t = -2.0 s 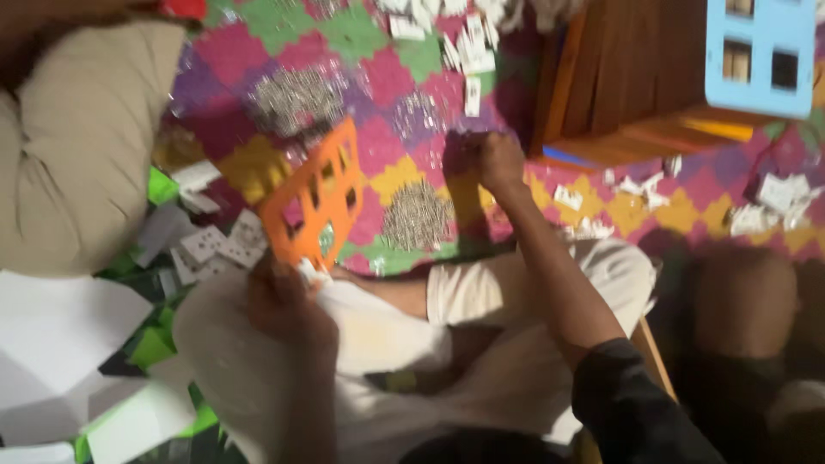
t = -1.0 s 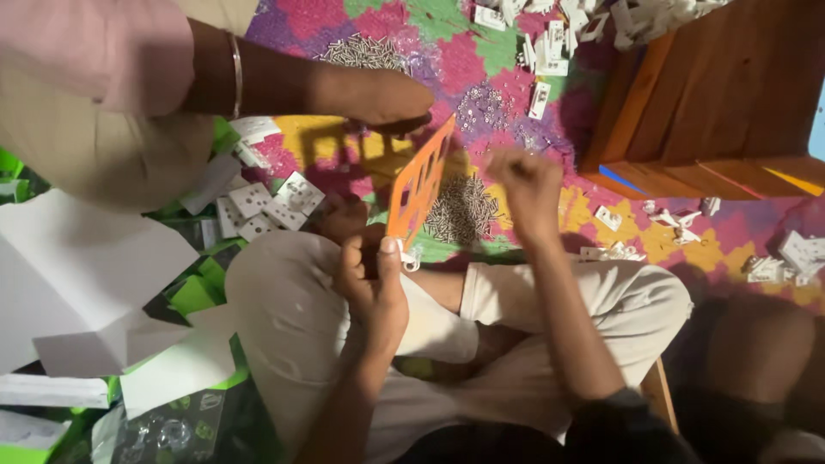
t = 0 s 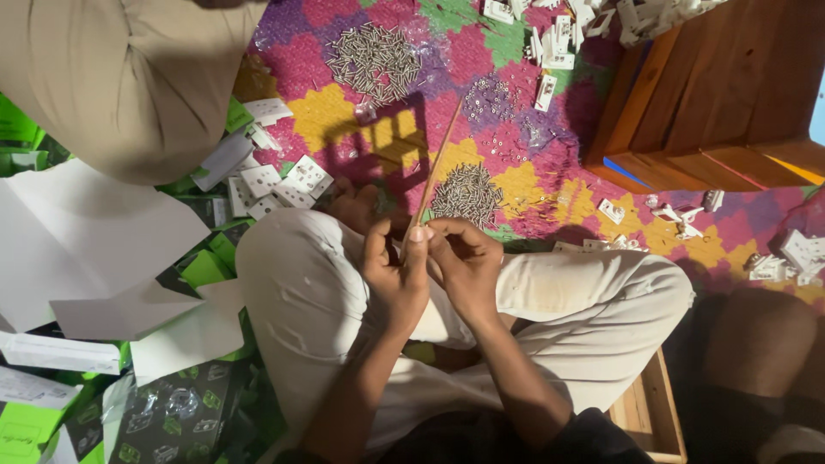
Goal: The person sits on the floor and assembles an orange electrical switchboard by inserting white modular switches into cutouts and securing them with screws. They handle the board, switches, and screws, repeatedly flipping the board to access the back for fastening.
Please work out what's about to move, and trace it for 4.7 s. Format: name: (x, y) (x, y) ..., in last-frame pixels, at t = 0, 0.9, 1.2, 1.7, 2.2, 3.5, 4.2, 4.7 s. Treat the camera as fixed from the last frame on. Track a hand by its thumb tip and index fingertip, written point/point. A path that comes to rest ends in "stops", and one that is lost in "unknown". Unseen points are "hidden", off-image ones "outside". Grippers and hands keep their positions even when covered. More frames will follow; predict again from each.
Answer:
orange switchboard panel: (434, 171) (443, 188) (449, 186) (454, 192) (453, 189) (451, 185) (457, 188) (463, 203)
left hand: (420, 233)/(409, 220) (431, 244)/(419, 230) (436, 248)/(422, 231) (439, 250)/(426, 235) (434, 247)/(422, 233) (431, 237)/(426, 231) (433, 236)/(428, 232) (441, 242)/(435, 232)
right hand: (432, 232)/(429, 228) (440, 240)/(437, 239) (457, 225)/(444, 238) (444, 239)/(441, 238) (442, 240)/(441, 242) (437, 240)/(435, 234) (440, 242)/(437, 240) (447, 248)/(444, 244)

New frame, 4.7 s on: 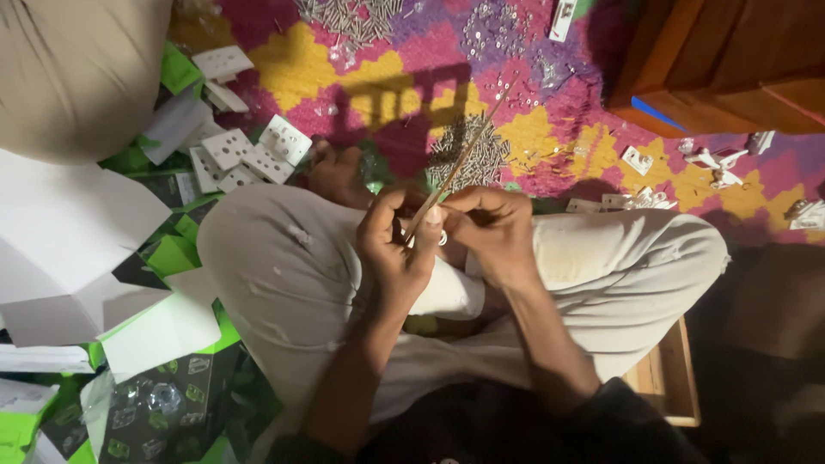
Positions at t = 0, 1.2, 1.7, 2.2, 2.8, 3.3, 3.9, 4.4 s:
orange switchboard panel: (459, 161) (498, 329) (529, 345) (530, 351) (521, 355) (527, 348) stops
white modular switch: (440, 236) (448, 385) (495, 409) (504, 415) (501, 420) (493, 419) stops
left hand: (433, 210)/(426, 198) (480, 387)/(458, 366) (529, 441)/(494, 393) (539, 455)/(508, 403) (535, 463)/(506, 412) (525, 461)/(497, 410) (530, 458)/(501, 409) outside/(496, 413)
right hand: (443, 212)/(440, 208) (480, 380)/(464, 375) (513, 435)/(510, 424) (516, 450)/(517, 425) (504, 444)/(484, 426) (521, 456)/(525, 429) (518, 445)/(492, 415) (514, 452)/(520, 432)

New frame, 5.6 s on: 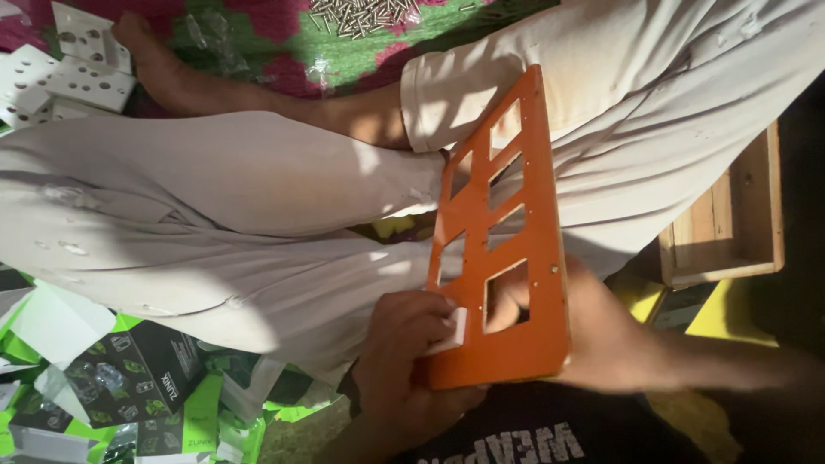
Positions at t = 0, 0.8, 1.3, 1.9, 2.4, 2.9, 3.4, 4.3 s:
left hand: (496, 369)/(448, 322) (496, 373)/(446, 327) (484, 367)/(439, 323) (472, 359)/(432, 321) (479, 357)/(438, 322) (475, 353)/(431, 320) (479, 362)/(438, 323) (479, 355)/(433, 320)
right hand: (484, 350)/(501, 333) (499, 353)/(503, 322) (503, 350)/(485, 331) (486, 354)/(478, 335) (477, 352)/(484, 334) (491, 346)/(471, 336) (477, 359)/(501, 338) (483, 354)/(469, 318)

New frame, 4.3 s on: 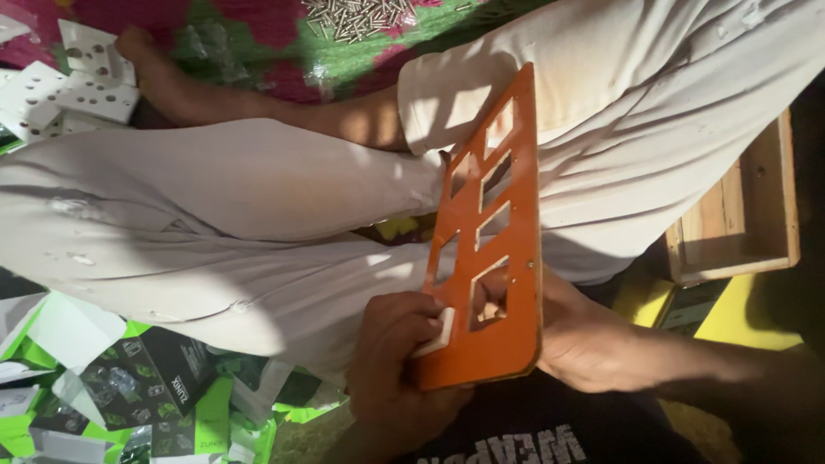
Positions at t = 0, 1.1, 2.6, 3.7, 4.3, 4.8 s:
white modular switch: (438, 331) (443, 330) (453, 334) (452, 333) (458, 332) (448, 334)
left hand: (482, 356)/(434, 323) (479, 357)/(436, 323) (495, 373)/(441, 331) (497, 365)/(448, 325) (501, 360)/(450, 325) (491, 347)/(441, 327)
right hand: (486, 355)/(472, 319) (478, 363)/(489, 345) (503, 363)/(475, 326) (498, 361)/(500, 343) (534, 358)/(489, 299) (490, 360)/(494, 351)

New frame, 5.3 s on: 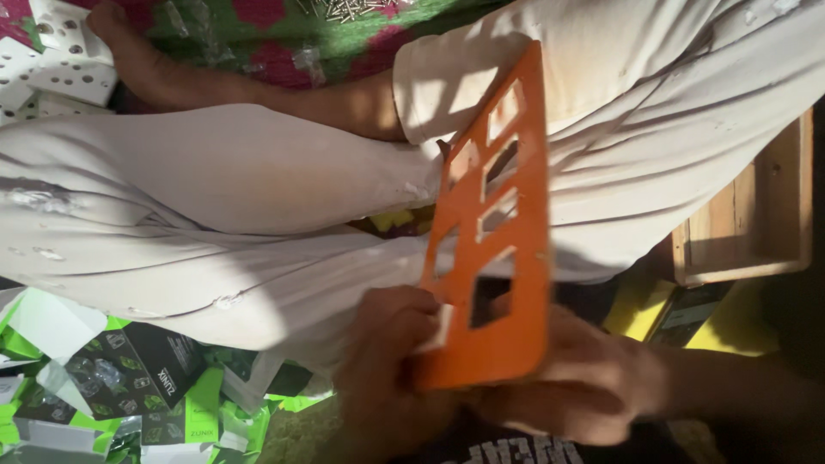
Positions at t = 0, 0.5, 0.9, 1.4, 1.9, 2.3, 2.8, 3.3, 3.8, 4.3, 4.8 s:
white modular switch: (438, 327) (442, 331) (439, 328) (438, 329) (439, 330) (440, 330) (434, 329) (421, 325) (437, 326) stops
left hand: (490, 353)/(437, 323) (484, 358)/(435, 327) (474, 345)/(432, 318) (477, 356)/(434, 322) (475, 354)/(435, 321) (477, 356)/(433, 324) (475, 343)/(428, 322) (469, 338)/(424, 316) (477, 344)/(434, 321) stops
right hand: (486, 373)/(499, 367) (481, 367)/(489, 353) (489, 351)/(486, 346) (474, 350)/(484, 336) (476, 355)/(487, 341) (468, 343)/(482, 347) (487, 348)/(479, 336) (497, 353)/(515, 366) (482, 349)/(475, 335) (489, 355)/(481, 348) (492, 344)/(486, 342)

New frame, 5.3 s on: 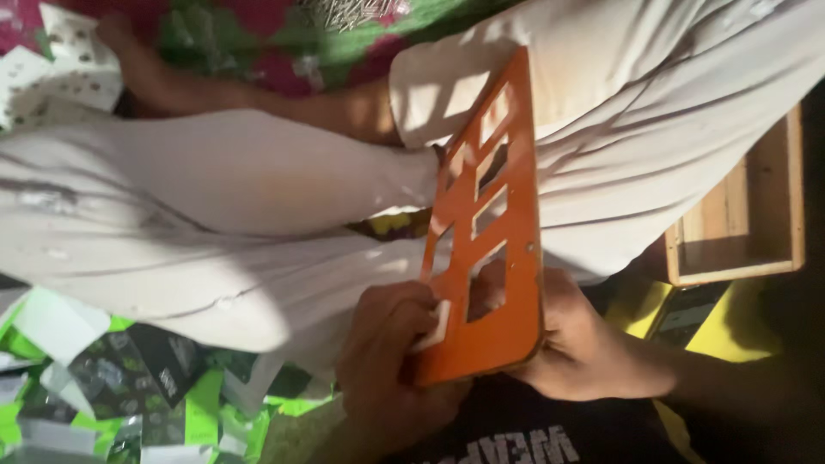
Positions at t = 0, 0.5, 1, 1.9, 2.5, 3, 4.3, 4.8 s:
orange switchboard panel: (483, 224) (466, 217) (465, 215) (464, 218) (466, 215) (460, 213) (469, 217) (467, 218)
white modular switch: (436, 325) (415, 315) (412, 317) (412, 320) (411, 316) (406, 311) (415, 318) (413, 319)
left hand: (479, 345)/(435, 320) (454, 328)/(414, 308) (451, 330)/(414, 310) (456, 334)/(413, 311) (449, 324)/(413, 309) (448, 326)/(409, 307) (459, 331)/(416, 310) (456, 330)/(416, 311)
right hand: (490, 342)/(492, 346) (481, 335)/(463, 311) (464, 331)/(468, 333) (459, 335)/(453, 324) (456, 337)/(444, 325) (462, 350)/(459, 341) (465, 334)/(457, 327) (463, 346)/(458, 335)

